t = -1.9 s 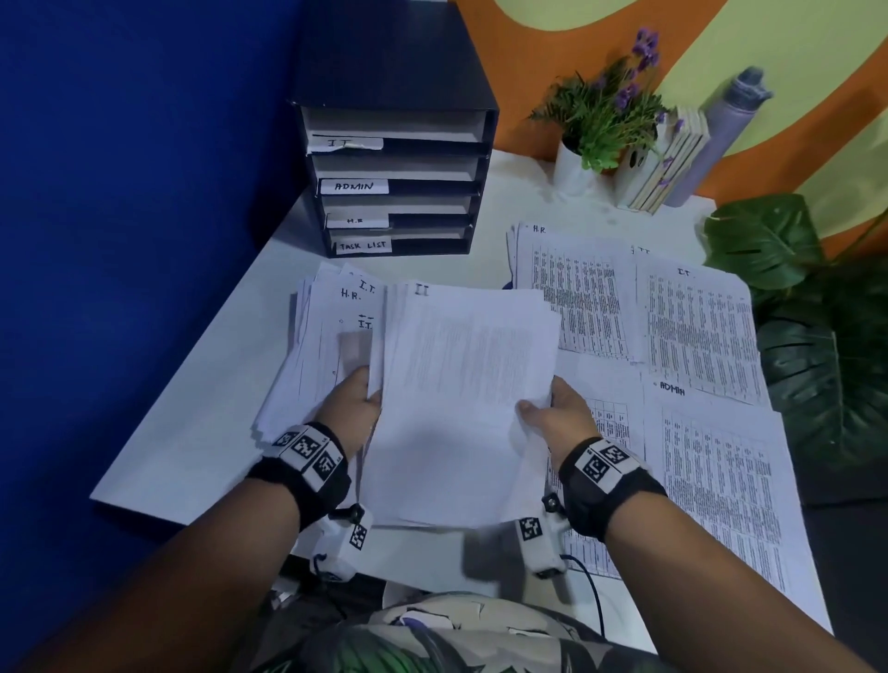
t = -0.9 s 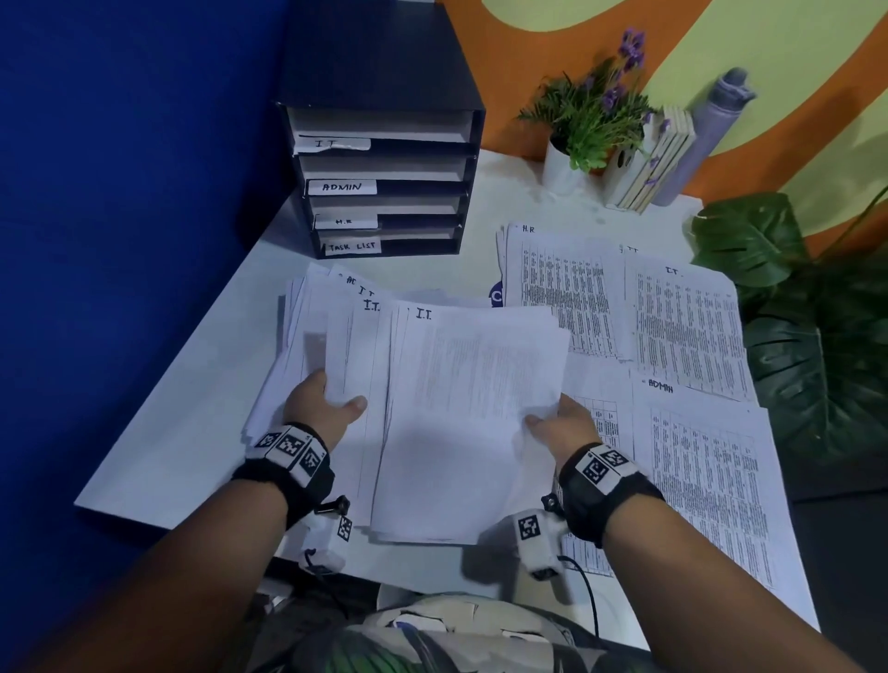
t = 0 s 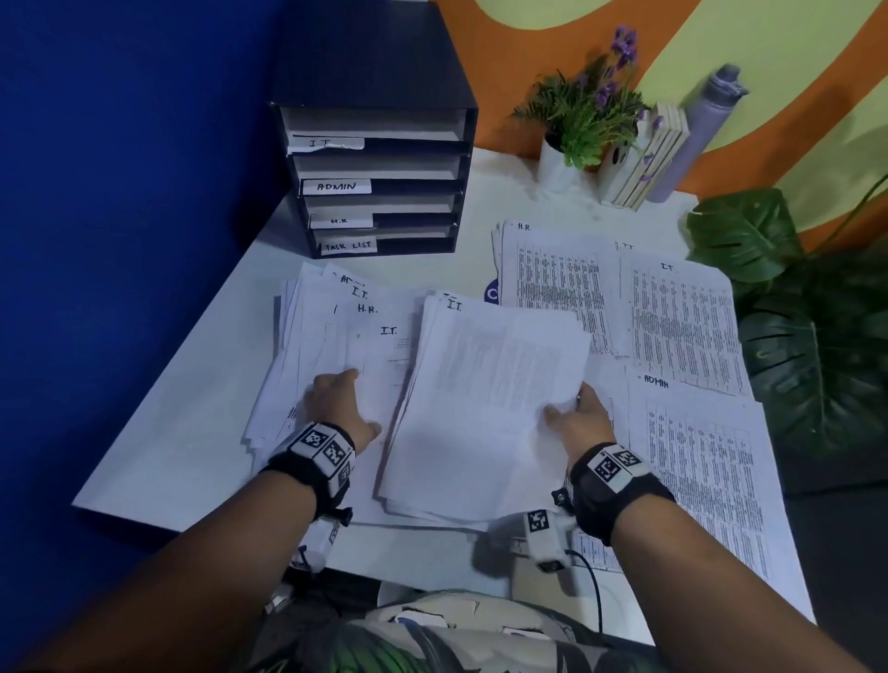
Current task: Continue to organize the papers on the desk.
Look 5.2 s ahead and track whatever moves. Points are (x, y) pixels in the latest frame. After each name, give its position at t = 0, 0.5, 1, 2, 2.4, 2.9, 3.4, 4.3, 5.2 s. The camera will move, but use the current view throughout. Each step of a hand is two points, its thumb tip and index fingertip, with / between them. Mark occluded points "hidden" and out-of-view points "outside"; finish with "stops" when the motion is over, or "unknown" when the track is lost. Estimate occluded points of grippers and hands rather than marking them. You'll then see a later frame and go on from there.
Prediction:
stack of faintly printed papers labeled I.T.: (483, 411) (465, 426) (471, 407) (662, 292) (693, 322) stops
printed table sheets labeled H.R.: hidden hidden hidden (430, 400) (430, 400) (433, 401) (456, 408) (487, 360) (564, 281)
left hand: (380, 427)/(350, 372) (374, 398)/(375, 391) (376, 375)/(371, 365) (426, 375)/(400, 341) (425, 401)/(370, 362) (423, 414)/(365, 365) (356, 418)/(319, 371) (337, 390)/(309, 355) (359, 410)/(318, 357)
right hand: (543, 409)/(562, 380) (526, 417)/(529, 417) (533, 403)/(527, 380) (717, 360)/(711, 345) (754, 358)/(761, 344) (509, 377)/(513, 371) (523, 413)/(528, 386) (556, 377)/(556, 387) (626, 331)/(618, 300)

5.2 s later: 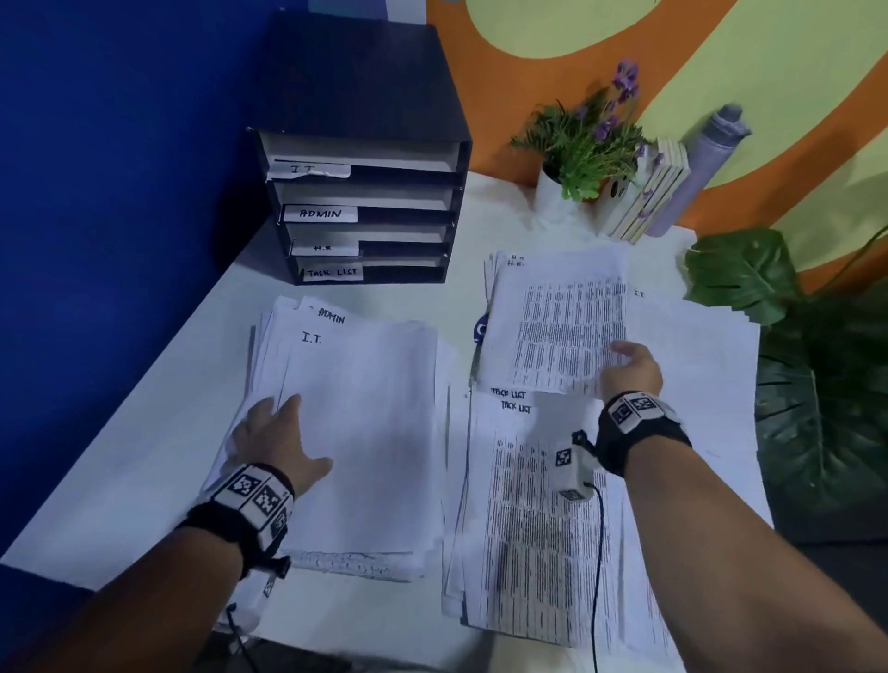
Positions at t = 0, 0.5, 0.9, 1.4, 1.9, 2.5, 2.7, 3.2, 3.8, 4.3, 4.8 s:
printed table sheets labeled H.R.: (558, 322) (573, 336) stops
mostly blank sheets labeled I.T.: (361, 433) (361, 433) (375, 483) (406, 468) (419, 443) (669, 355) (710, 345) (701, 354) (696, 371) stops
stack of table sheets labeled ADMIN: hidden hidden (298, 389) (298, 389) (298, 389) (298, 389) (298, 389) (298, 389) (372, 463) (405, 465) (427, 479)
left hand: (333, 457)/(291, 397) (335, 464)/(282, 391) (357, 477)/(330, 414) (357, 459)/(332, 420) (353, 439)/(343, 420) (350, 421)/(322, 380) (347, 425)/(317, 385) (320, 439)/(278, 395) (331, 493)/(302, 437) (310, 464)/(303, 421) (320, 465)/(306, 411)
right hand: (622, 380)/(614, 345) (525, 365)/(524, 356) (422, 438)/(445, 430) (476, 438)/(494, 416) (494, 434)/(498, 419) (736, 413)/(754, 383) (788, 405)/(793, 378) (710, 386)/(706, 359) (416, 452)/(438, 437) (479, 468)/(484, 461) (508, 481)/(509, 462)

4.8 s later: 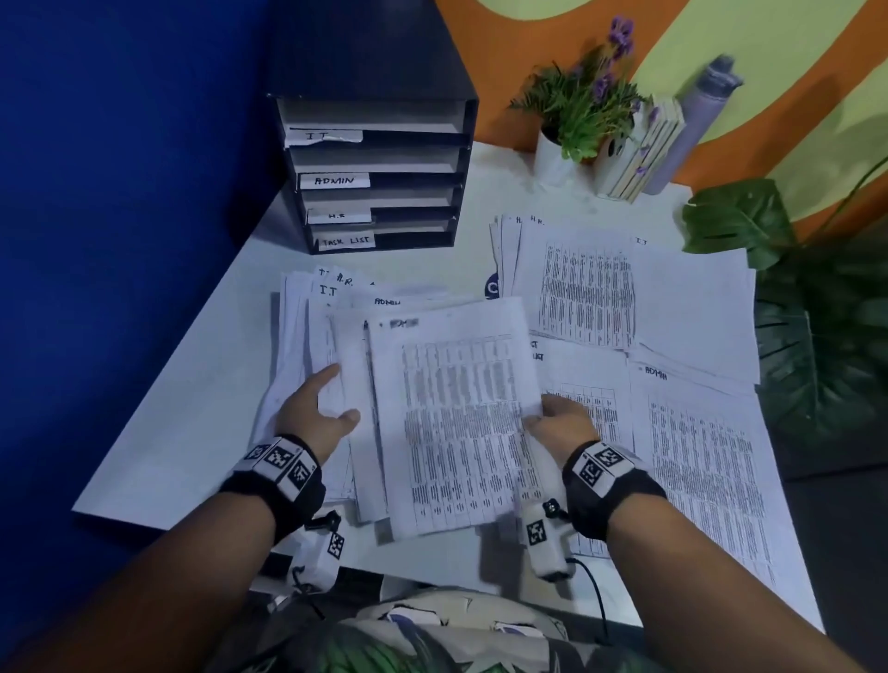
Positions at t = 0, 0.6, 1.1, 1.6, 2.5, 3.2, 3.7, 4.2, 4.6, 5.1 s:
stack of table sheets labeled ADMIN: (455, 416) (468, 402) (463, 409) (468, 421) (490, 405) (690, 463) (708, 461) stops
I.T. text sheets with a dark margin line: hidden hidden hidden hidden (366, 380) (388, 383) (427, 388) (413, 428) (443, 404) (448, 421)
left hand: (354, 411)/(337, 364) (369, 428)/(343, 374) (370, 415)/(356, 391) (375, 416)/(344, 360) (372, 400)/(381, 381) (341, 390)/(340, 340) (338, 375)/(319, 333) (342, 458)/(312, 410) (337, 401)/(340, 398) (360, 423)/(316, 384)
right hand: (528, 418)/(527, 403) (538, 403)/(550, 400) (522, 417)/(527, 414) (520, 421)/(526, 415) (559, 407)/(574, 395) (726, 443)/(738, 412) (489, 384)/(506, 377) (479, 408)/(490, 416) (519, 390)/(528, 385) (514, 398)/(520, 388)

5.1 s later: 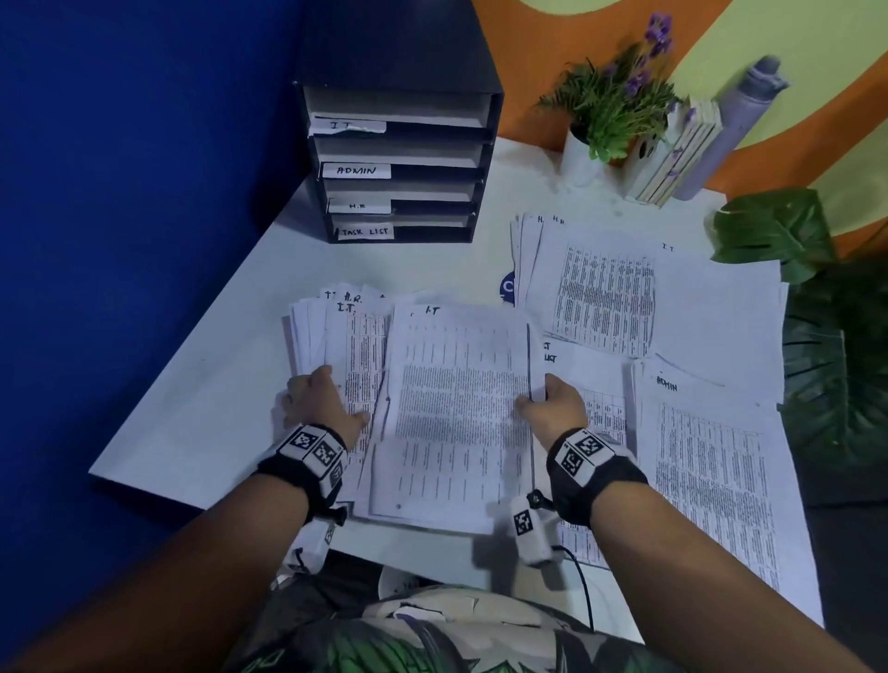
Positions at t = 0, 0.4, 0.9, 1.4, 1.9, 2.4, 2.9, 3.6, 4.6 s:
I.T. text sheets with a dark margin line: (452, 416) (464, 417) (458, 350) (511, 295) (731, 294) (711, 320) stops
stack of table sheets labeled H.R.: hidden hidden hidden (426, 398) (426, 398) (426, 398) (432, 418) (460, 411) (471, 400)
left hand: (365, 412)/(324, 370) (350, 386)/(346, 371) (396, 359)/(386, 335) (411, 350)/(392, 316) (400, 390)/(372, 352) (383, 406)/(328, 360) (380, 417)/(347, 385) (361, 395)/(353, 375) (382, 378)/(383, 369)
right hand: (520, 399)/(528, 389) (529, 395)/(531, 403) (525, 343)/(548, 308) (591, 355)/(616, 317) (807, 352)/(821, 316) (636, 340)/(622, 325) (467, 396)/(486, 389) (525, 389)/(521, 399) (534, 383)/(539, 364)

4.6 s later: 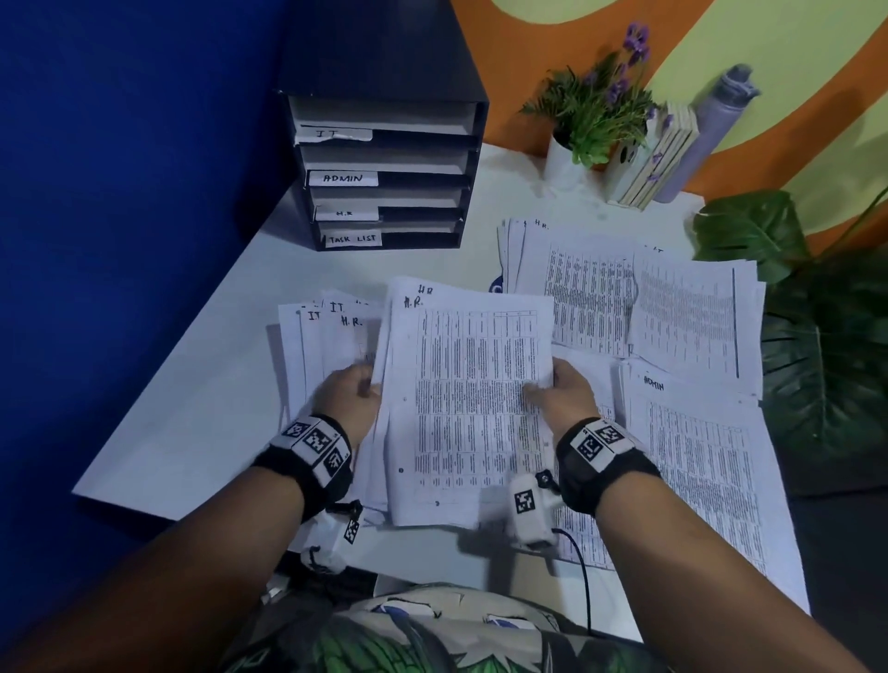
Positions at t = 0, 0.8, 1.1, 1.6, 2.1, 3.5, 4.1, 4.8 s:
stack of table sheets labeled H.R.: (465, 405) (468, 415) (463, 421) (464, 419) (471, 404) (585, 262) stops
table sheet labeled ADMIN: hidden (437, 287) (437, 287) (437, 287) hidden (424, 404) (446, 414) (484, 384)
two-column text sheets labeled I.T.: hidden hidden hidden hidden hidden hidden (340, 383) (369, 386)
left hand: (374, 386)/(375, 377) (353, 376)/(337, 376) (352, 378)/(328, 365) (365, 386)/(359, 374) (332, 362)/(335, 363) (379, 403)/(347, 386) (346, 422)/(298, 382) (332, 386)/(308, 366)
right hand: (526, 387)/(530, 367) (520, 389)/(534, 393) (516, 394)/(518, 396) (523, 383)/(519, 373) (522, 381)/(517, 374) (585, 319)/(586, 297) (508, 392)/(523, 393) (562, 390)/(564, 395)

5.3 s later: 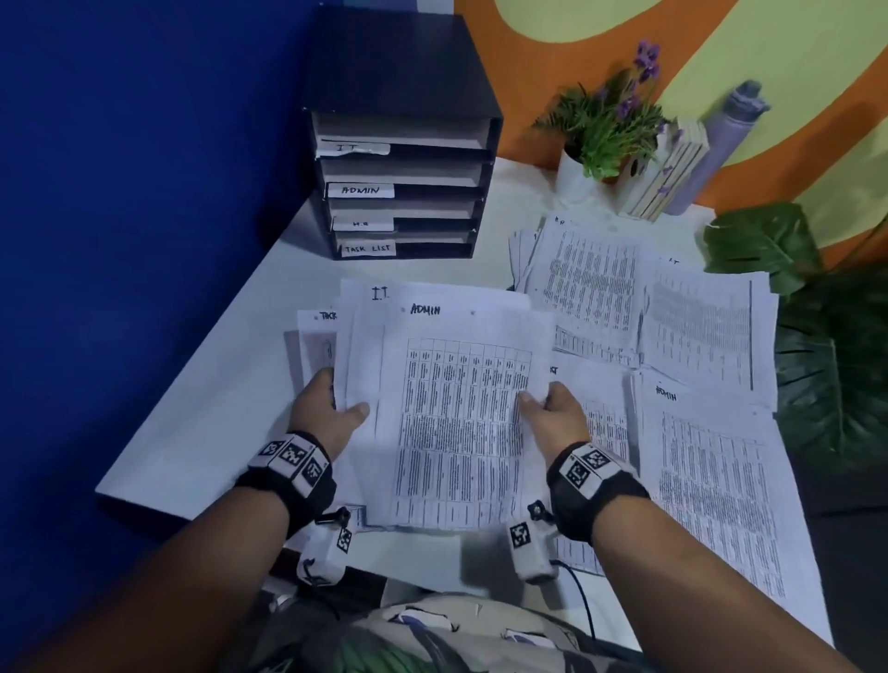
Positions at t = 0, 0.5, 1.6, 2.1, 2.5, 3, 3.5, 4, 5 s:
table sheet labeled ADMIN: (461, 416) (469, 410) (693, 452) (852, 456) (852, 456) (852, 456) (852, 456) (852, 456) hidden
two-column text sheets labeled I.T.: (366, 375) (380, 363) (510, 362) (566, 379) (581, 387) (580, 348) (712, 306) (715, 321) (715, 321)
table sheet labeled ADMIN with a black dot: hidden hidden (451, 315) (508, 332) (521, 339) (537, 309) (580, 339) (609, 363) (739, 479)
left hand: (365, 404)/(354, 377) (367, 391)/(365, 378) (445, 365)/(436, 350) (497, 373)/(483, 361) (498, 376)/(487, 365) (498, 341)/(501, 347) (476, 348)/(480, 343) (512, 360)/(515, 348) (429, 441)/(397, 401)
right hand: (522, 391)/(532, 403) (529, 408)/(528, 387) (762, 467)/(748, 460) (659, 401)/(653, 401) (658, 404)/(671, 417) (676, 372)/(689, 354) (778, 344)/(769, 321) (648, 372)/(669, 324) (500, 401)/(513, 389)

